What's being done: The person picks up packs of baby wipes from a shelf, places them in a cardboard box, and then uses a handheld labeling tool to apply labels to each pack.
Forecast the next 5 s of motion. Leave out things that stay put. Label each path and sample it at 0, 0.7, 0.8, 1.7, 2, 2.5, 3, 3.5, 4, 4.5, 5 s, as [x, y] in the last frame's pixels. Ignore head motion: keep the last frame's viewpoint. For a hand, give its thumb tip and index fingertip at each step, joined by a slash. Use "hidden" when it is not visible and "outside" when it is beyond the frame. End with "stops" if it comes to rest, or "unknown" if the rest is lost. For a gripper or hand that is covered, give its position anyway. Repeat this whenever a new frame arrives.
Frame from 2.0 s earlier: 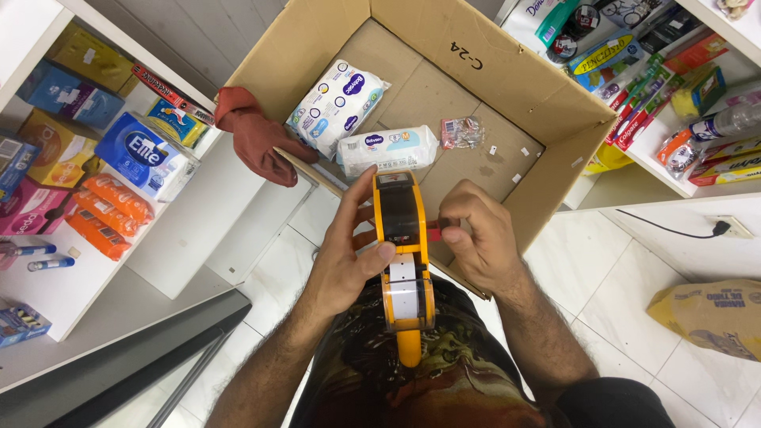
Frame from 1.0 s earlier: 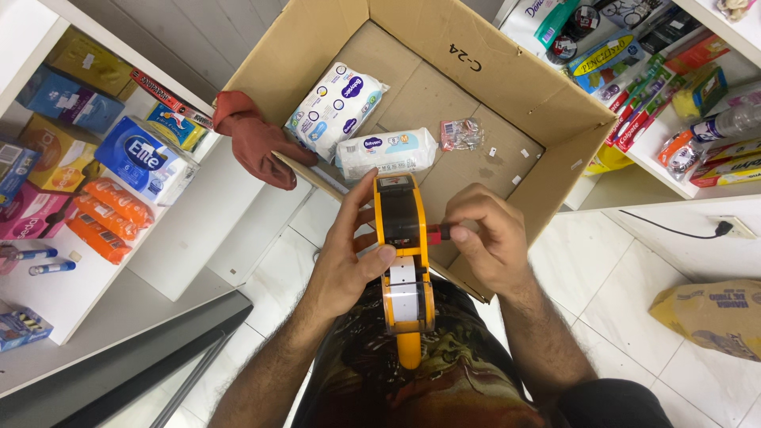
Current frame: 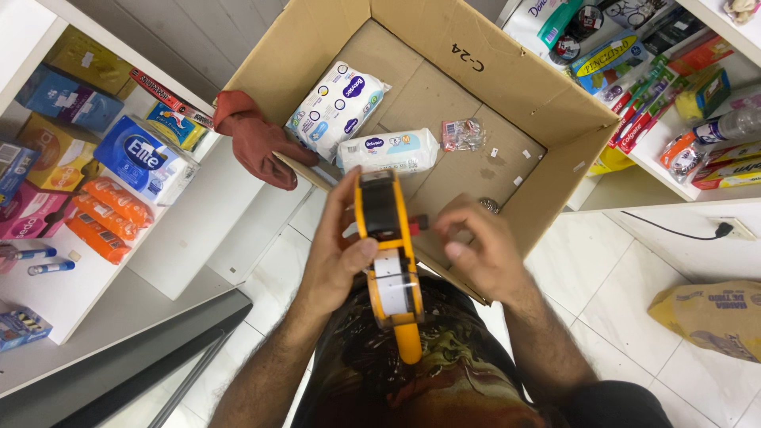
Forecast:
yellow price label gun: [388, 247] [418, 189] [452, 182] [500, 185] [499, 184] [477, 198] [468, 190] [467, 178] [470, 174] [493, 200] [465, 182]
white Babysec pack with light blue patch: [388, 151] [388, 151] [388, 151] [405, 127] [409, 127] [414, 150] [435, 114] [445, 96] [450, 96] [438, 100] [441, 96]
left hand: [384, 249]/[360, 169] [315, 151]/[331, 125] [333, 141]/[330, 121] [401, 155]/[391, 136] [402, 158]/[394, 132] [390, 183]/[393, 133] [400, 155]/[404, 103] [408, 151]/[410, 91] [412, 152]/[415, 92] [400, 146]/[394, 85] [402, 150]/[397, 94]
right hand: [456, 241]/[441, 228] [425, 273]/[422, 253] [447, 265]/[447, 244] [454, 240]/[453, 234] [458, 240]/[455, 236] [452, 259]/[450, 256] [450, 253]/[449, 244] [449, 244]/[446, 216] [454, 246]/[452, 223] [467, 263]/[466, 261] [450, 248]/[449, 239]

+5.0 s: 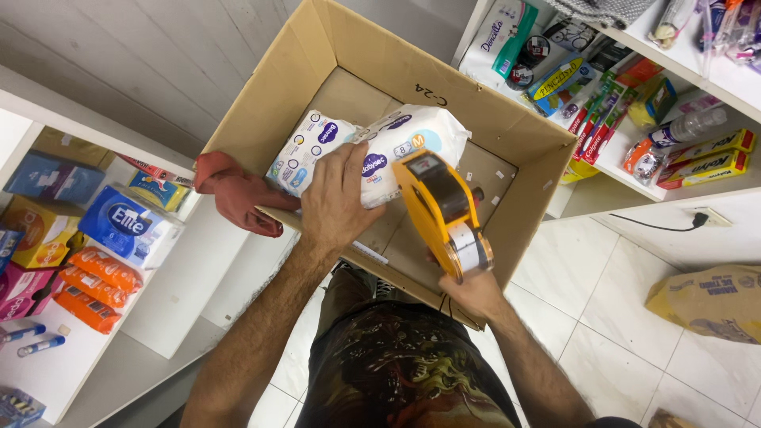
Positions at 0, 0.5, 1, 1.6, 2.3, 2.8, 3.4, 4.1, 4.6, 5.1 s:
yellow price label gun: [441, 214] [467, 210] [451, 231] [495, 223] [495, 216] [490, 221] [485, 218] [485, 220] [493, 216] [500, 220]
white Babysec pack with light blue patch: [404, 145] [407, 148] [398, 147] [408, 157] [415, 174] [392, 202] [353, 198] [353, 198] [353, 198] hidden
small white price sticker: hidden hidden hidden [453, 196] [461, 192] [462, 200] [458, 187] [455, 192] [447, 212] [427, 202]
left hand: [377, 192]/[365, 144] [382, 189]/[375, 140] [369, 188]/[357, 141] [378, 201]/[364, 151] [398, 205]/[385, 156] [378, 218]/[377, 190] [452, 192]/[456, 177] [446, 194]/[445, 180] [434, 212]/[436, 212] [423, 210]/[420, 196]
right hand: [435, 279]/[434, 270] [429, 260]/[436, 250] [451, 286]/[454, 271] [480, 300]/[459, 261] [480, 304]/[460, 273] [506, 324]/[486, 292] [491, 318]/[472, 288] [469, 302]/[450, 274] [473, 294]/[454, 269] [493, 292]/[473, 282]

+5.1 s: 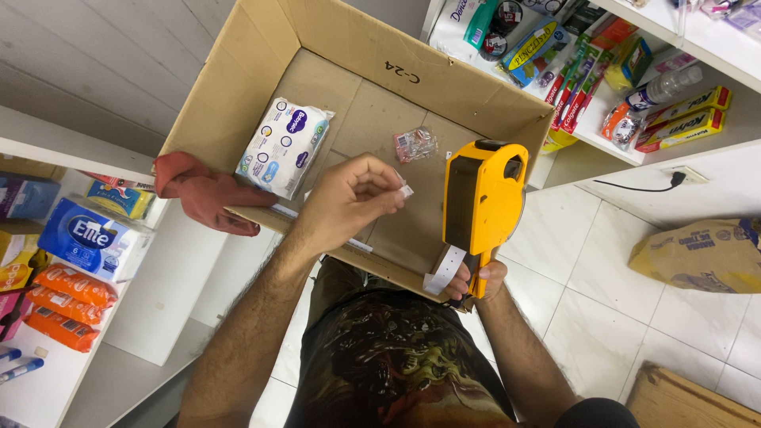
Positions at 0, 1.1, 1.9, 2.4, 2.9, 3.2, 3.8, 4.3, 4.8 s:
yellow price label gun: [484, 200] [481, 203] [429, 194] [433, 208] [478, 210] [482, 209] [472, 211] [470, 215] [475, 206]
white Babysec pack with light blue patch: hidden [369, 196] [377, 173] [380, 151] [382, 168] [385, 196] stops
left hand: [402, 200]/[399, 185] [354, 210]/[349, 183] [378, 205]/[357, 166] [367, 187]/[340, 151] [374, 195]/[345, 164] [378, 217]/[358, 190] [421, 200]/[427, 188] [417, 199]/[421, 200] [401, 224]/[412, 226]
right hand: [481, 273]/[460, 265] [466, 288]/[444, 263] [434, 247]/[434, 222] [442, 255]/[442, 233] [460, 277]/[439, 253] [472, 286]/[443, 268] [466, 283]/[438, 266] [457, 288]/[435, 259] [471, 278]/[443, 262]

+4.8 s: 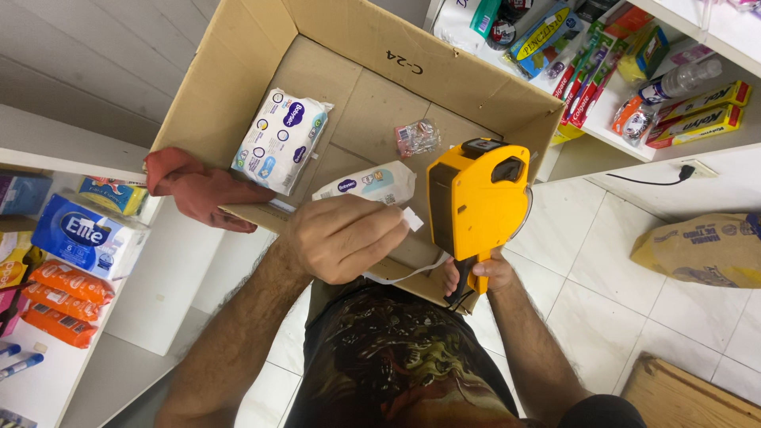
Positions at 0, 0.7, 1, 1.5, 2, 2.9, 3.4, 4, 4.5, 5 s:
yellow price label gun: [478, 202] [483, 209] [483, 212] [481, 208] [478, 210] [475, 213] [474, 210] [497, 184] [496, 181] [460, 171]
white Babysec pack with light blue patch: [369, 187] [369, 187] [369, 187] [369, 187] [369, 187] [369, 187] [369, 187] [385, 181] [376, 151] [351, 106]
left hand: [399, 227]/[411, 230] [362, 194]/[360, 195] [366, 186]/[367, 191] [371, 183]/[377, 176] [375, 177]/[381, 172] [374, 175]/[369, 172] [379, 190]/[370, 180] [376, 209]/[369, 177] [371, 189]/[357, 148] [354, 128]/[331, 101]
right hand: [472, 275]/[444, 259] [472, 281]/[447, 248] [469, 283]/[448, 249] [471, 280]/[448, 245] [466, 280]/[444, 244] [461, 287]/[444, 250] [456, 284]/[440, 243] [450, 253]/[445, 216] [438, 234]/[441, 218] [408, 216]/[412, 212]

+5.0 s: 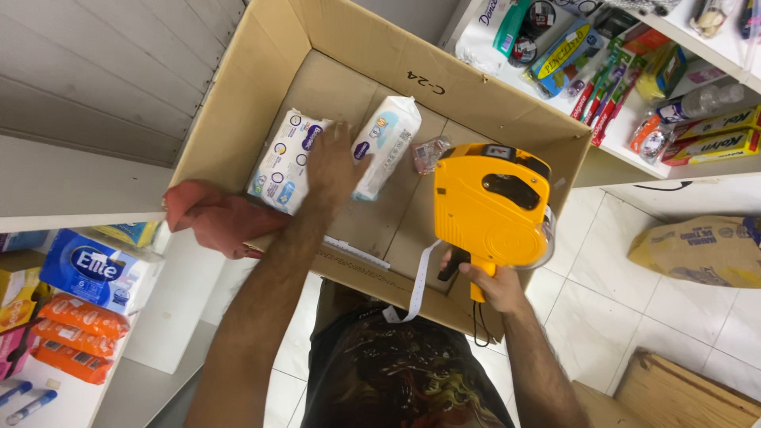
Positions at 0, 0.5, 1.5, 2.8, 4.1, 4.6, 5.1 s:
yellow price label gun: [492, 210] [434, 183] [459, 213] [447, 217] [441, 218] [440, 220] [467, 218]
white Babysec pack with circle icons: [287, 160] [333, 174] [285, 166] [285, 166] [285, 166] [285, 166] [303, 176]
left hand: [373, 154]/[348, 125] [341, 195]/[309, 142] [379, 190]/[379, 165] [341, 199]/[343, 202] [330, 169]/[337, 167] [331, 171]/[333, 158] [329, 165]/[323, 135]
right hand: [439, 256]/[442, 250] [390, 239]/[383, 224] [422, 296]/[404, 265] [405, 284]/[397, 254] [399, 271]/[402, 252] [397, 271]/[403, 260] [415, 267]/[418, 253]

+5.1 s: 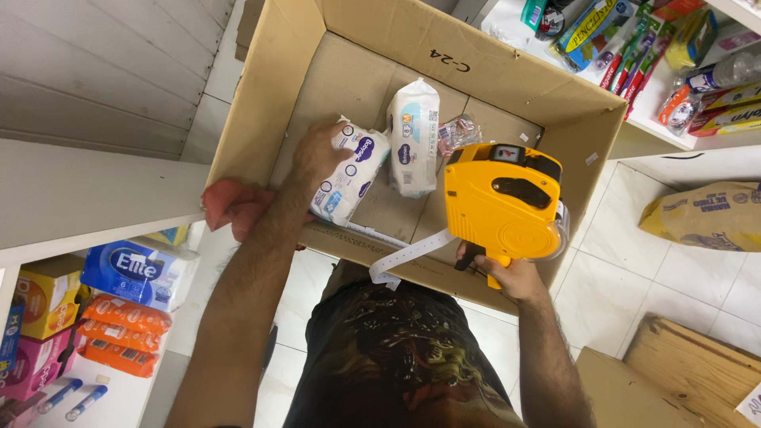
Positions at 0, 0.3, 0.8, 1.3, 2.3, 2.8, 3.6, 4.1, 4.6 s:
yellow price label gun: [504, 203] [510, 206] [514, 211] [522, 216] [531, 228] [535, 229] [518, 221] [530, 231] [537, 233]
white Babysec pack with light blue patch: [413, 137] [413, 137] [413, 137] [413, 137] [412, 95] [406, 95] [400, 102] stops
white Babysec pack with circle icons: [350, 174] [348, 175] [357, 172] [351, 118] [342, 90] stops
left hand: [352, 153]/[344, 122] [334, 134]/[334, 119] [368, 160]/[338, 121] [369, 139]/[328, 81] [381, 149]/[412, 104] [380, 147]/[404, 107] [355, 176]/[355, 177] [375, 205]/[373, 209] [367, 230]/[369, 233]
right hand: [453, 254]/[455, 239] [455, 255]/[457, 239] [460, 257]/[462, 240] [463, 256]/[468, 251] [475, 260]/[481, 256] [477, 262]/[483, 258] [461, 260]/[471, 260] [475, 270]/[484, 261] [478, 273]/[484, 259]

